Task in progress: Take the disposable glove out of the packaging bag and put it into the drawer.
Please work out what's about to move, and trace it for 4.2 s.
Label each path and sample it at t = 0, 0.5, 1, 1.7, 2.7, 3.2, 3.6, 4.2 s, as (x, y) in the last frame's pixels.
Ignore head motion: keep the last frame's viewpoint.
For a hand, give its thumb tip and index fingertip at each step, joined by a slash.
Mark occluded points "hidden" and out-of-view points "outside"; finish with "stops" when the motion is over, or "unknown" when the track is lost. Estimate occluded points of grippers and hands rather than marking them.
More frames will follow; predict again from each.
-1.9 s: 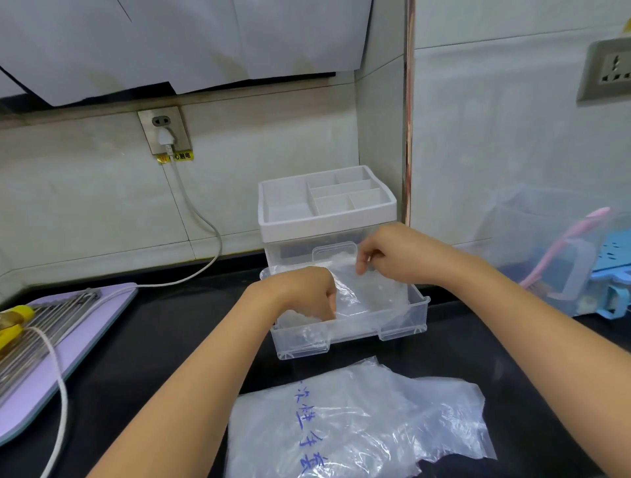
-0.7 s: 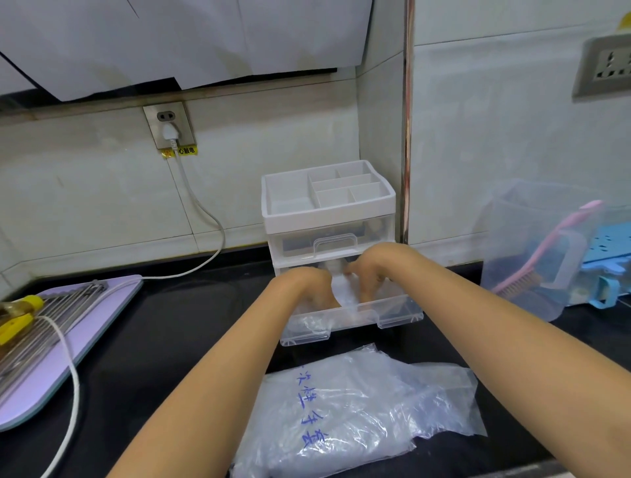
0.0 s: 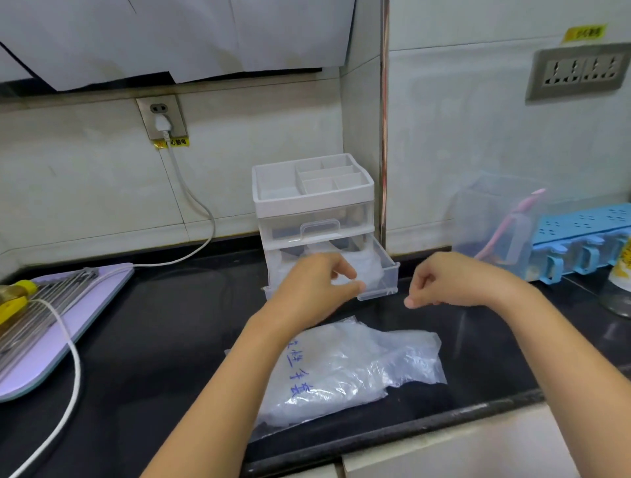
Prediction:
clear disposable plastic glove: (411, 355) (411, 358) (405, 359) (407, 305) (344, 259) (315, 255) (326, 201) (336, 268)
left hand: (366, 282)/(357, 276) (415, 381)/(398, 340) (416, 376)/(397, 335) (420, 372)/(394, 323) (329, 222)/(330, 230) (313, 220)/(289, 218) (304, 209)/(299, 206) (318, 278)/(316, 278)
right hand: (402, 305)/(416, 304) (421, 337)/(447, 359) (404, 348)/(418, 360) (436, 233)/(442, 240) (404, 223)/(394, 215) (335, 212)/(331, 207) (352, 200)/(349, 195) (365, 247)/(345, 263)

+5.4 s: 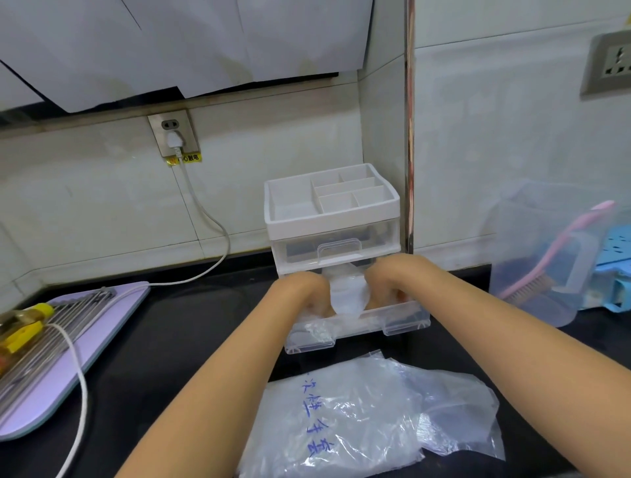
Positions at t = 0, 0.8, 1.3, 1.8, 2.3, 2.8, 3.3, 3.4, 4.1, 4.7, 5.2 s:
clear disposable plastic glove: (454, 409) (454, 409) (454, 409) (455, 405) (461, 398) (464, 362) (474, 322) (476, 325) (392, 356) (357, 328) (363, 317)
left hand: (321, 310)/(317, 303) (382, 312)/(370, 285) (446, 414)/(432, 377) (445, 423)/(430, 381) (447, 377)/(436, 367) (456, 407)/(444, 381) (456, 363)/(416, 318) (471, 345)/(419, 292) (385, 294)/(387, 305) (349, 275)/(348, 275) (348, 268)/(355, 268)
right hand: (382, 297)/(391, 303) (418, 318)/(440, 321) (463, 398)/(446, 387) (453, 369)/(442, 371) (443, 348)/(435, 357) (465, 305)/(465, 328) (468, 198)/(501, 236) (441, 203)/(491, 236) (406, 314)/(372, 247) (360, 263)/(375, 274) (353, 248)/(362, 255)

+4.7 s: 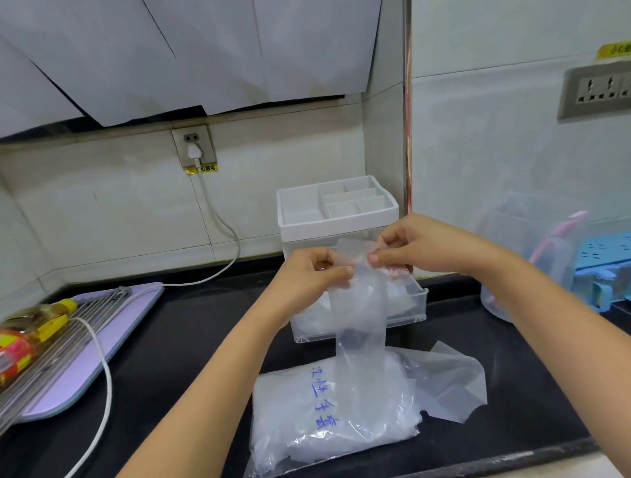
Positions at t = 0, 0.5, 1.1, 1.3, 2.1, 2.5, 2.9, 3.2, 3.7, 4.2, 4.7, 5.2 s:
clear disposable plastic glove: (360, 315) (365, 306) (345, 281) (358, 285) (348, 290) (347, 293) (350, 295) hidden hidden hidden hidden hidden
clear disposable plastic glove: (447, 381) (447, 381) (447, 381) (447, 381) (447, 381) (447, 381) (447, 381) (447, 381) (445, 379) (446, 372) (497, 373) (456, 371)
left hand: (353, 269)/(352, 270) (352, 265)/(359, 265) (313, 218)/(310, 221) (338, 249)/(337, 260) (359, 305)/(353, 296) (326, 303)/(328, 292) (334, 305)/(333, 286) (359, 273)/(342, 258) (417, 387)/(413, 360) (418, 381)/(406, 362) (389, 337)/(401, 338) (413, 348)/(411, 327)
right hand: (363, 259)/(376, 269) (357, 247)/(364, 254) (382, 249)/(392, 265) (380, 249)/(384, 257) (354, 295)/(351, 300) (364, 295)/(355, 277) (349, 284)/(355, 270) (398, 272)/(411, 286) (452, 354)/(476, 347) (463, 338)/(467, 343) (486, 325)/(488, 288) (449, 340)/(431, 258)

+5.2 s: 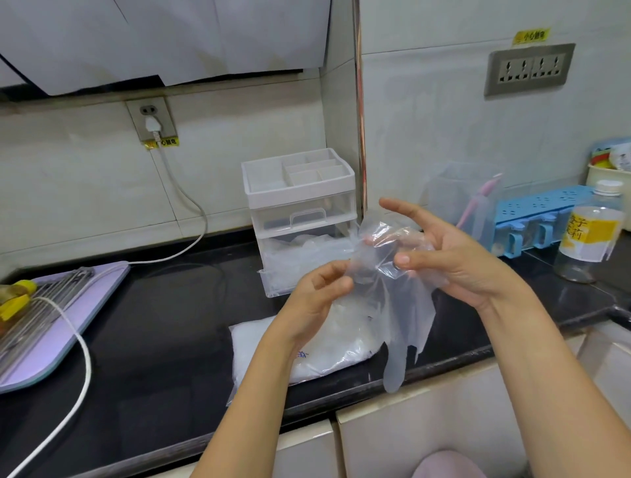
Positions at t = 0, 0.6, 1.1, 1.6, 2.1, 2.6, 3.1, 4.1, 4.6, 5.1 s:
clear disposable plastic glove: (394, 291) (349, 306) (297, 198) (316, 231) (323, 245) (316, 259) (313, 255) hidden hidden hidden
left hand: (363, 278)/(364, 269) (334, 291)/(324, 292) (272, 173)/(268, 173) (311, 247)/(305, 237) (314, 261)/(308, 265) (315, 255)/(316, 256) (304, 265)/(298, 255) (336, 298)/(331, 303) (369, 333)/(354, 302) (364, 333)/(368, 305)
right hand: (389, 267)/(376, 207) (359, 256)/(366, 255) (332, 170)/(327, 166) (360, 222)/(347, 230) (345, 211)/(331, 225) (319, 262)/(309, 255) (329, 258)/(325, 241) (346, 306)/(345, 303) (361, 325)/(359, 324) (374, 315)/(375, 325)

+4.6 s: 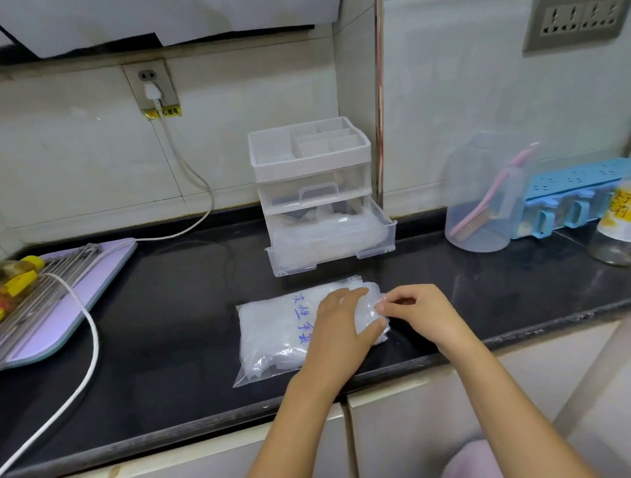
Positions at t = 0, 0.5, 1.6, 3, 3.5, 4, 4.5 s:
clear disposable plastic glove: (370, 307) (380, 309) (428, 270) (328, 201) (329, 229) (330, 240) (327, 233)
left hand: (384, 316)/(368, 283) (379, 316)/(383, 287) (394, 229)/(394, 238) (312, 222)/(306, 220) (310, 242)/(304, 242) (327, 230)/(319, 240) (309, 241)/(307, 245)
right hand: (375, 308)/(373, 307) (389, 297)/(391, 308) (431, 192)/(439, 204) (362, 198)/(353, 199) (334, 212)/(326, 221) (339, 234)/(322, 242) (345, 228)/(341, 229)

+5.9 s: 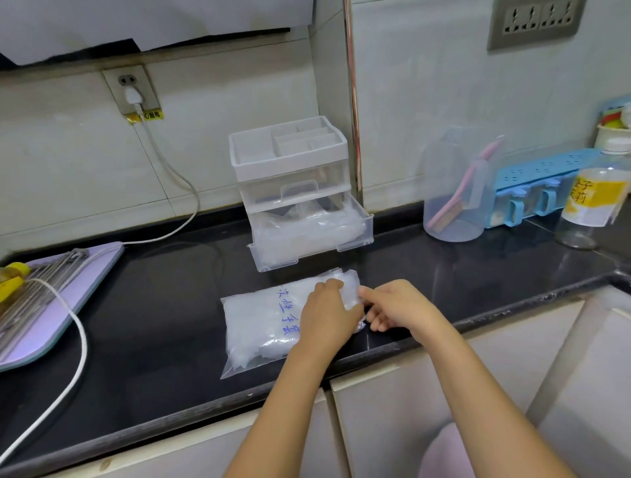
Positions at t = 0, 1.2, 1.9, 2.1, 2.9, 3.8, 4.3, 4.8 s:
clear disposable plastic glove: (351, 293) (435, 255) (384, 312) (374, 287) (305, 195) (306, 235) (309, 228) (315, 231)
left hand: (361, 298)/(341, 281) (388, 286)/(365, 239) (387, 251)/(375, 259) (353, 272)/(354, 267) (285, 206)/(282, 205) (303, 214)/(308, 222) (294, 243)/(290, 238) (305, 216)/(288, 205)
right hand: (360, 292)/(361, 312) (458, 183)/(462, 187) (372, 242)/(367, 227) (365, 228)/(365, 219) (342, 190)/(340, 191) (320, 230)/(310, 226) (325, 230)/(318, 214) (315, 203)/(316, 200)

